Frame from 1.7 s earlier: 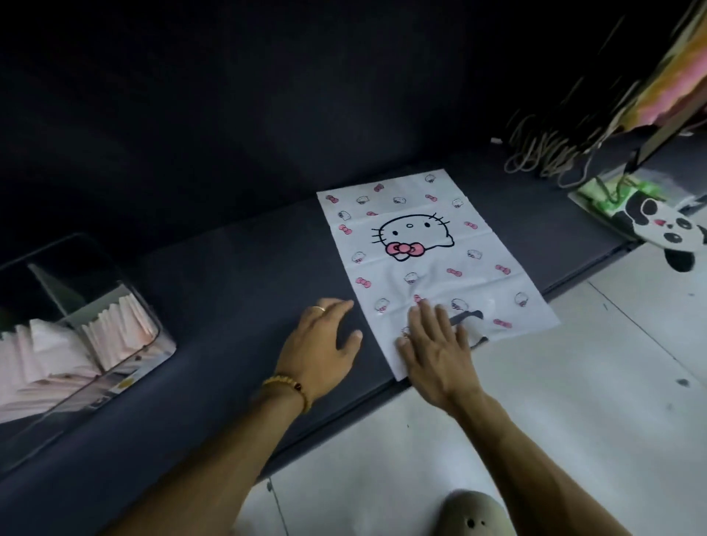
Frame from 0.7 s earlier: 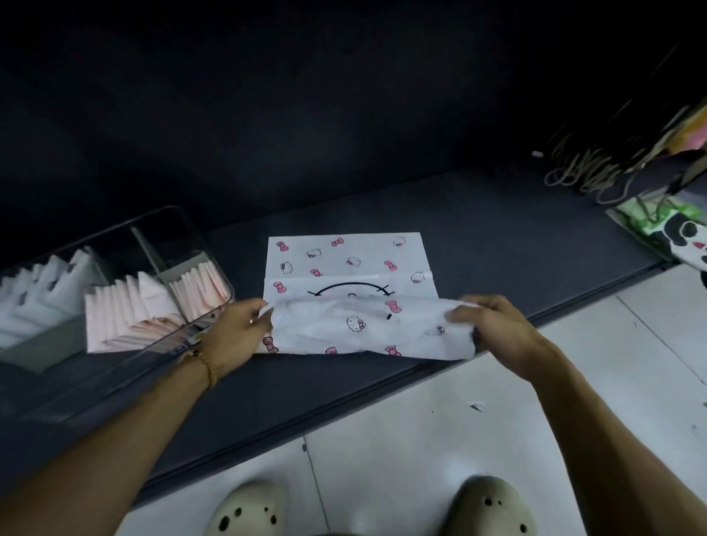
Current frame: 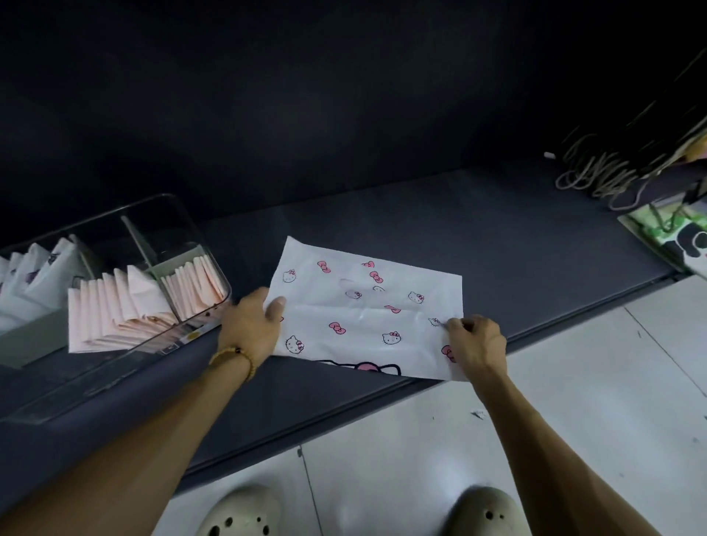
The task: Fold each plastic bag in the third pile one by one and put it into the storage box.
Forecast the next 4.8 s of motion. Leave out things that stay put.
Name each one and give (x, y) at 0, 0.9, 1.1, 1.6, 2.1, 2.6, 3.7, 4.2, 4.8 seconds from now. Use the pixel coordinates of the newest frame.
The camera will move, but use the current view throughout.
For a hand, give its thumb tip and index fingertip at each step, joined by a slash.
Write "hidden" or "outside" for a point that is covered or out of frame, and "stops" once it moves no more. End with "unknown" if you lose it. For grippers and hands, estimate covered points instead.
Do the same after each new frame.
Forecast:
white Hello Kitty plastic bag: (367, 317) (367, 319) (367, 318) (368, 319) (372, 305) (362, 335) (371, 333) (360, 336) (363, 315)
left hand: (278, 295)/(274, 308) (336, 344)/(330, 306) (340, 349)/(330, 306) (342, 372)/(343, 313) (317, 343)/(329, 309) (277, 319)/(260, 344) (318, 350)/(315, 301) (314, 369)/(318, 305) (308, 345)/(329, 326)
right hand: (453, 320)/(454, 340) (456, 330)/(456, 342) (407, 332)/(417, 309) (413, 376)/(417, 329) (462, 349)/(449, 350) (451, 317)/(463, 333) (319, 338)/(318, 298) (418, 340)/(425, 302) (348, 358)/(351, 328)

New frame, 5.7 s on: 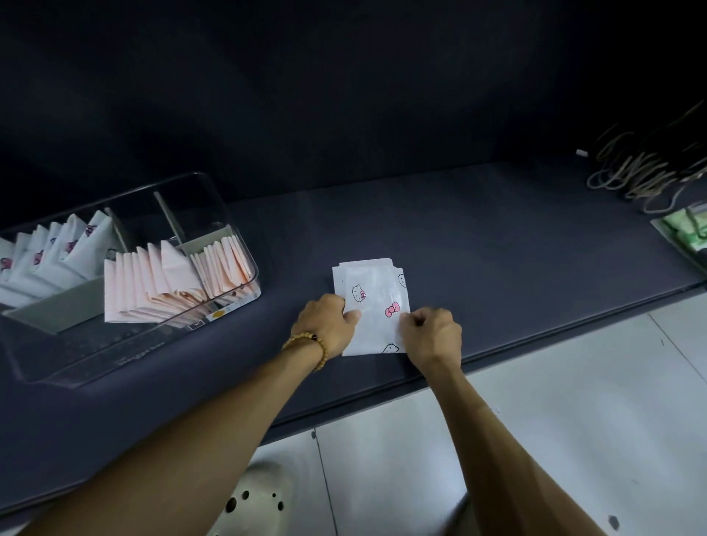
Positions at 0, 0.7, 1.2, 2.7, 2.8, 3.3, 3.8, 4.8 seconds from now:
white Hello Kitty plastic bag: (372, 308) (368, 320) (377, 318) (350, 345) (351, 342) (359, 335) (374, 343) (365, 335)
left hand: (354, 308)/(337, 325) (353, 348)/(348, 306) (369, 327)/(370, 309) (328, 370)/(342, 362) (329, 352)/(330, 364) (338, 331)/(346, 305) (370, 338)/(378, 307) (370, 317)/(363, 299)
right hand: (412, 316)/(411, 336) (404, 305)/(406, 291) (408, 339)/(415, 308) (375, 385)/(378, 357) (381, 361)/(390, 368) (383, 344)/(389, 325) (385, 347)/(390, 314) (385, 347)/(392, 315)

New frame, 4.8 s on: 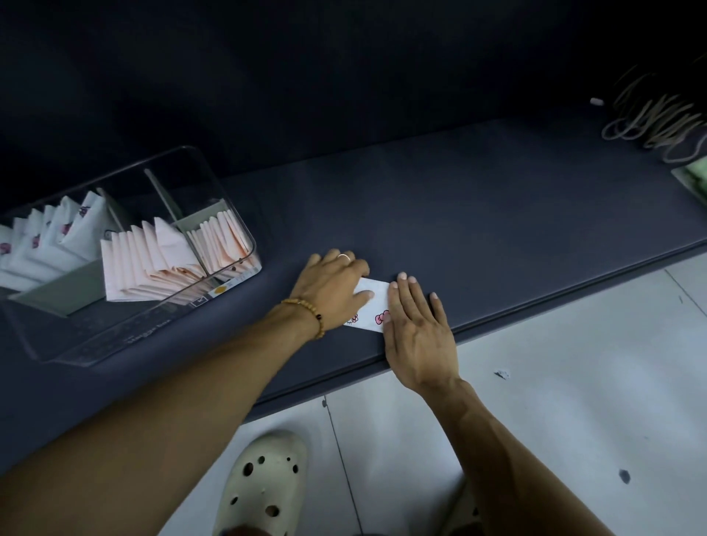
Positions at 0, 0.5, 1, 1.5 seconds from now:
white Hello Kitty plastic bag: (368, 304) (363, 300) (253, 254) (116, 183)
left hand: (372, 286)/(365, 268) (367, 279)/(359, 283) (243, 237)/(238, 243) (81, 223)/(65, 218)
right hand: (388, 314)/(395, 282) (392, 293)/(388, 297) (285, 230)/(274, 237) (153, 182)/(145, 174)

